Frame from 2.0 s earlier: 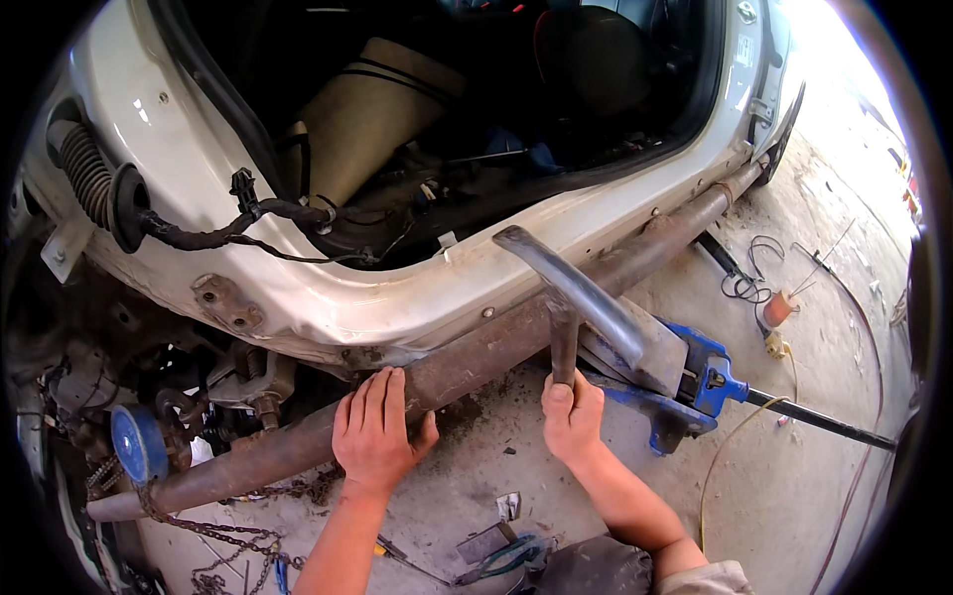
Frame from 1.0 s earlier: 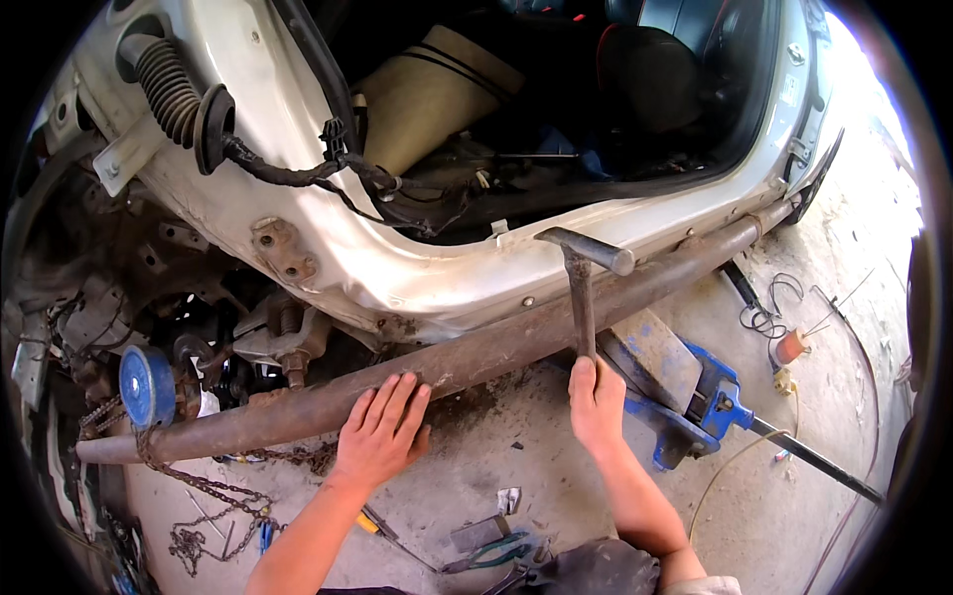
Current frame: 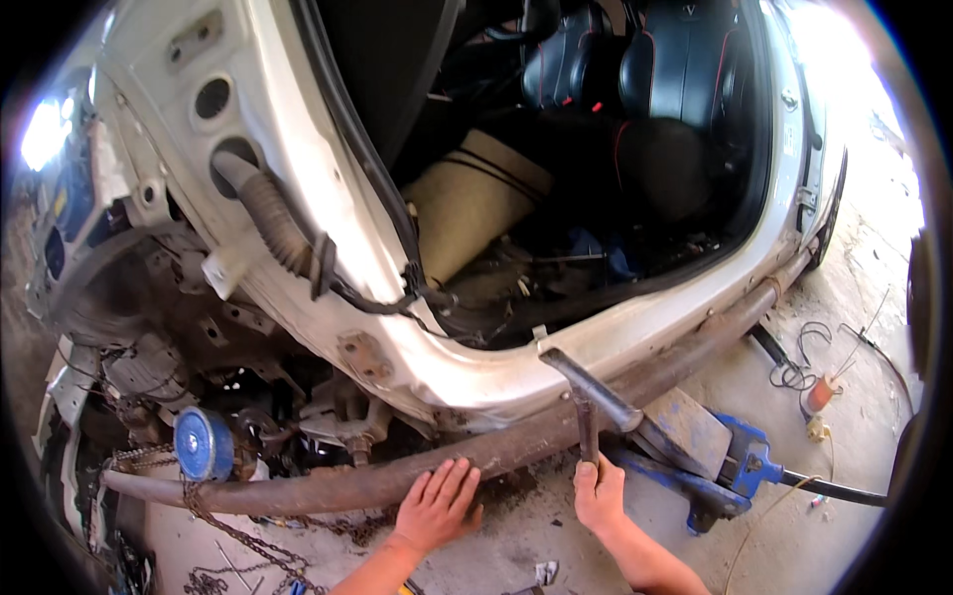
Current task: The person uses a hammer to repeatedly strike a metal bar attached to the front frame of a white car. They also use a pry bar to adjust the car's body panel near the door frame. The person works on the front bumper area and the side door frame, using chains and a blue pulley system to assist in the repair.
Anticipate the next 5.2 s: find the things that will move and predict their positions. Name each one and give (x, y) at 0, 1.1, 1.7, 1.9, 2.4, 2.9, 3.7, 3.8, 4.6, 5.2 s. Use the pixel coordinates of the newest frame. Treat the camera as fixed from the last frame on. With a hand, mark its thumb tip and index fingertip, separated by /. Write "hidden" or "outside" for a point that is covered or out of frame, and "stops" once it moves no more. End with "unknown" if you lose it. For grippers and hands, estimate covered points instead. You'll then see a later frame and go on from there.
metal body hammer: (588, 421) (600, 406) (610, 395) (616, 394) (617, 398) (621, 387) (584, 395) (586, 397) (596, 425) (589, 407)
left hand: (475, 507)/(473, 471) (465, 510)/(463, 472) (469, 508)/(468, 472) (468, 509)/(467, 473) (474, 509)/(474, 471) (478, 508)/(481, 470) (416, 515)/(424, 485) (417, 515)/(425, 485) (422, 521)/(414, 487) (422, 522)/(413, 486)
right hand: (579, 461)/(581, 473) (593, 451)/(594, 465) (603, 443)/(600, 454) (603, 445)/(596, 457) (604, 445)/(599, 460) (617, 437)/(612, 462) (591, 443)/(587, 473) (592, 444)/(586, 474) (580, 465)/(578, 477) (585, 457)/(582, 473)

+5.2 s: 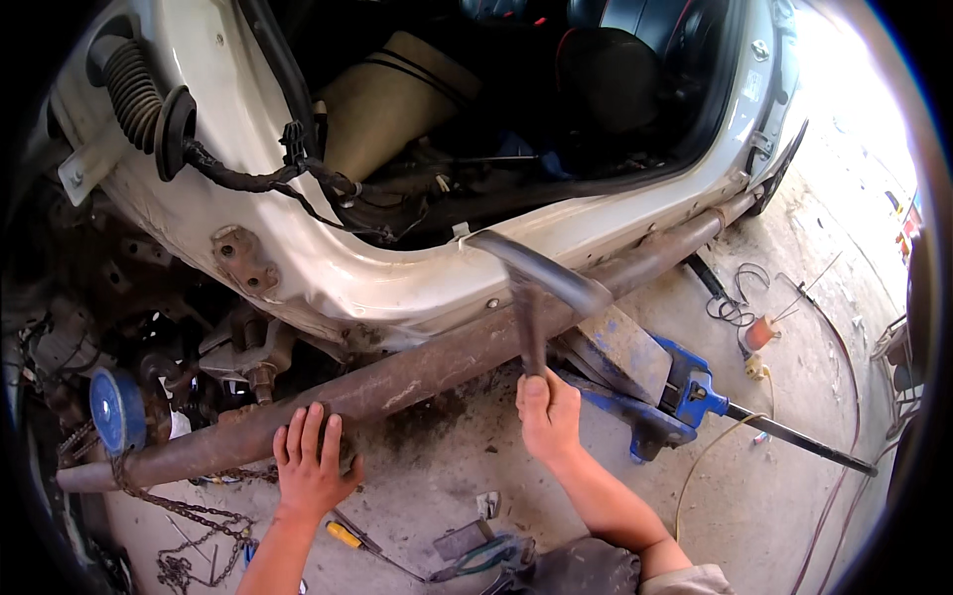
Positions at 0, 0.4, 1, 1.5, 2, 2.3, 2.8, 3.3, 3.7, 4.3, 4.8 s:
metal body hammer: (529, 317) (545, 325) (534, 300) (554, 310) (558, 295) (578, 297) (563, 314) (491, 371) (502, 406) (487, 384) (536, 361)
right hand: (528, 376)/(523, 394) (538, 369)/(534, 392) (543, 355)/(542, 385) (541, 357)/(536, 377) (554, 349)/(542, 369) (568, 345)/(560, 377) (576, 343)/(584, 367) (532, 389)/(562, 392) (526, 405)/(549, 410) (528, 389)/(562, 388) (591, 356)/(591, 332)

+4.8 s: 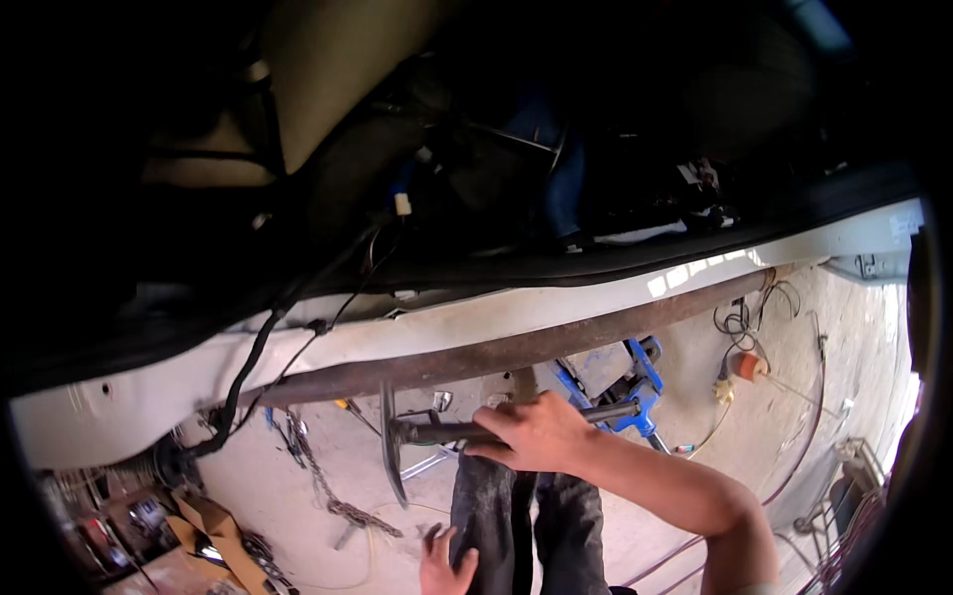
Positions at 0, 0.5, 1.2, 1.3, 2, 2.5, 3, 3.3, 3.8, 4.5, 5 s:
metal body hammer: (436, 433) (466, 390) (478, 442) (472, 377) (478, 376) (478, 428) (473, 414) (470, 403) (464, 384) (462, 361) (611, 461)
left hand: (474, 554)/(452, 532) (546, 555)/(519, 539) (534, 551)/(510, 535) (532, 551)/(507, 535) (532, 550)/(505, 533) (537, 550)/(513, 533) (533, 550)/(509, 533) (530, 549)/(506, 532) (529, 547)/(506, 530) (523, 547)/(495, 527) outside/(304, 562)
right hand: (482, 440)/(495, 419) (498, 387)/(519, 361) (508, 415)/(531, 382) (502, 393)/(530, 365) (502, 390)/(539, 359) (501, 408)/(538, 374) (504, 419)/(534, 382) (497, 405)/(529, 364) (486, 402)/(522, 369) (484, 375)/(518, 342) (618, 472)/(636, 453)

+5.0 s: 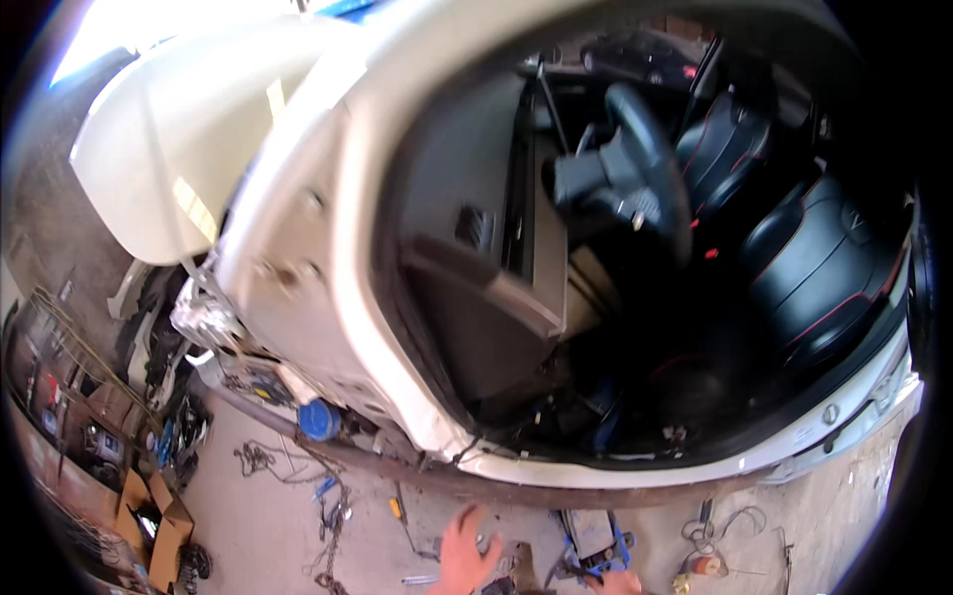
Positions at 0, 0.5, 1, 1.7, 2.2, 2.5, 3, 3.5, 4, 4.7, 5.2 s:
metal body hammer: (584, 574) hidden hidden (670, 584) outside outside (740, 496) (621, 411) (686, 436) (652, 458) (690, 335)
black rubber door seal: (387, 275) (387, 275) (387, 275) (376, 298) (257, 238) (297, 234) (465, 289) (554, 273) (745, 166) (825, 253) (819, 278)
left hand: (498, 538)/(480, 512) (659, 107)/(652, 114) (660, 50)/(653, 80) (453, 414)/(440, 419) (448, 410)/(443, 427) (502, 430)/(502, 455) (665, 501)/(649, 504) (588, 537)/(576, 529) (750, 129)/(753, 153) (816, 328)/(797, 322) (768, 361)/(757, 347)
right hand: (587, 578)/(600, 574) outside outside (669, 591)/outside outside outside (716, 516)/(712, 528) (619, 434)/(615, 455) (672, 448)/(662, 467) (647, 447)/(632, 453) (671, 331)/(656, 334)

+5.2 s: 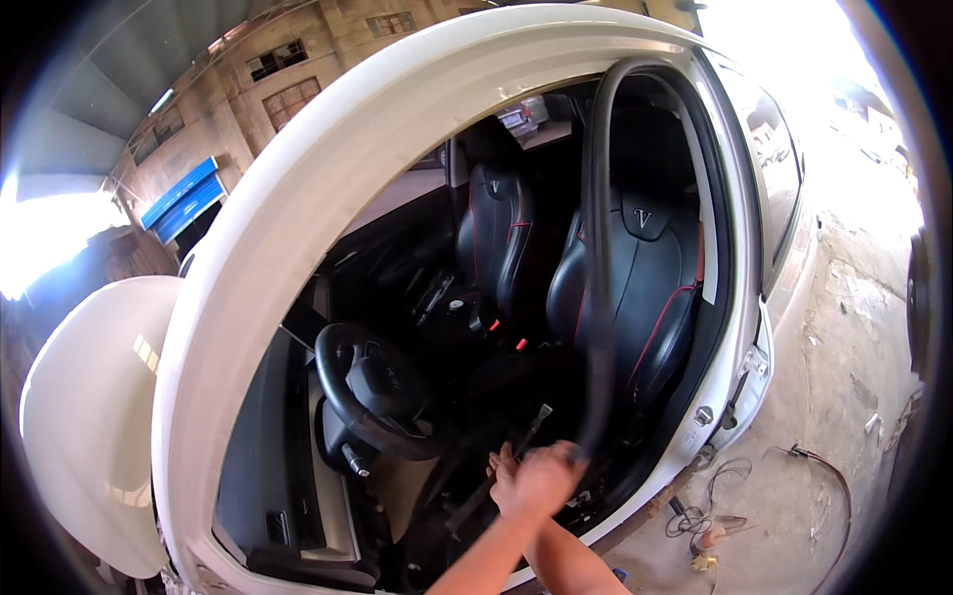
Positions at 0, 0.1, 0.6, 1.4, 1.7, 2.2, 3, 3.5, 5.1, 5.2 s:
metal body hammer: (527, 437) (527, 453) (624, 560) outside outside outside outside outside (248, 587) outside
black rubber door seal: (600, 350) (551, 336) (557, 318) (491, 343) (491, 343) (491, 343) hidden hidden hidden hidden
left hand: (577, 460)/(561, 452) (524, 443)/(508, 441) (485, 464)/(470, 456) outside/(420, 590) outside/(295, 586) (251, 546)/(202, 522) (119, 499)/(98, 478) (137, 507)/(108, 482) (117, 500)/(101, 476) (116, 499)/(101, 476)
right hand: (504, 449)/(497, 454) (509, 467)/(506, 471) (612, 573)/(614, 573) outside outside outside outside/(320, 591) outside/(311, 583) (283, 582)/(301, 570) (284, 588)/(301, 572)

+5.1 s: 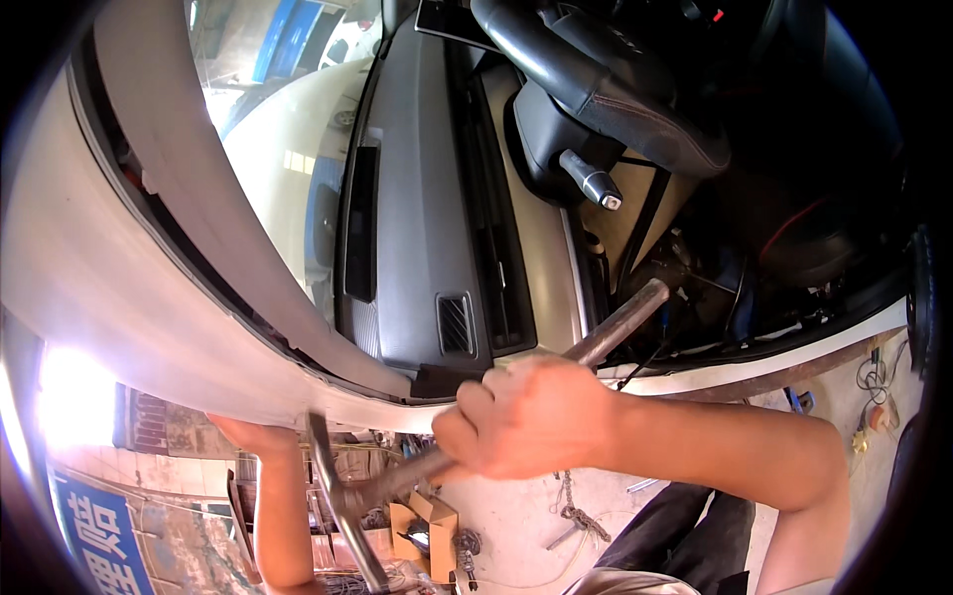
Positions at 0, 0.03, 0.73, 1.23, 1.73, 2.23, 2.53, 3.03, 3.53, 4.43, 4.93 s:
metal body hammer: (399, 479) (405, 497) (428, 454) (422, 476) (438, 395) (422, 415) (414, 425) (498, 384) (407, 424) (435, 488) (398, 485)
left hand: (227, 392)/(208, 370) (225, 392)/(208, 370) (220, 393)/(204, 370) (218, 392)/(216, 369) (219, 402)/(212, 373) (244, 389)/(231, 374) (241, 391)/(225, 381) (244, 396)/(228, 383) (247, 401)/(219, 387) (242, 407)/(222, 386) (236, 388)/(225, 363)
right hand: (459, 450)/(490, 426) (460, 461)/(490, 432) (473, 441)/(510, 420) (465, 492)/(482, 465) (455, 424)/(438, 475) (443, 442)/(432, 488) (439, 453)/(432, 492) (498, 425)/(476, 466) (445, 451)/(432, 480) (454, 512)/(474, 501) (431, 499)/(452, 471)

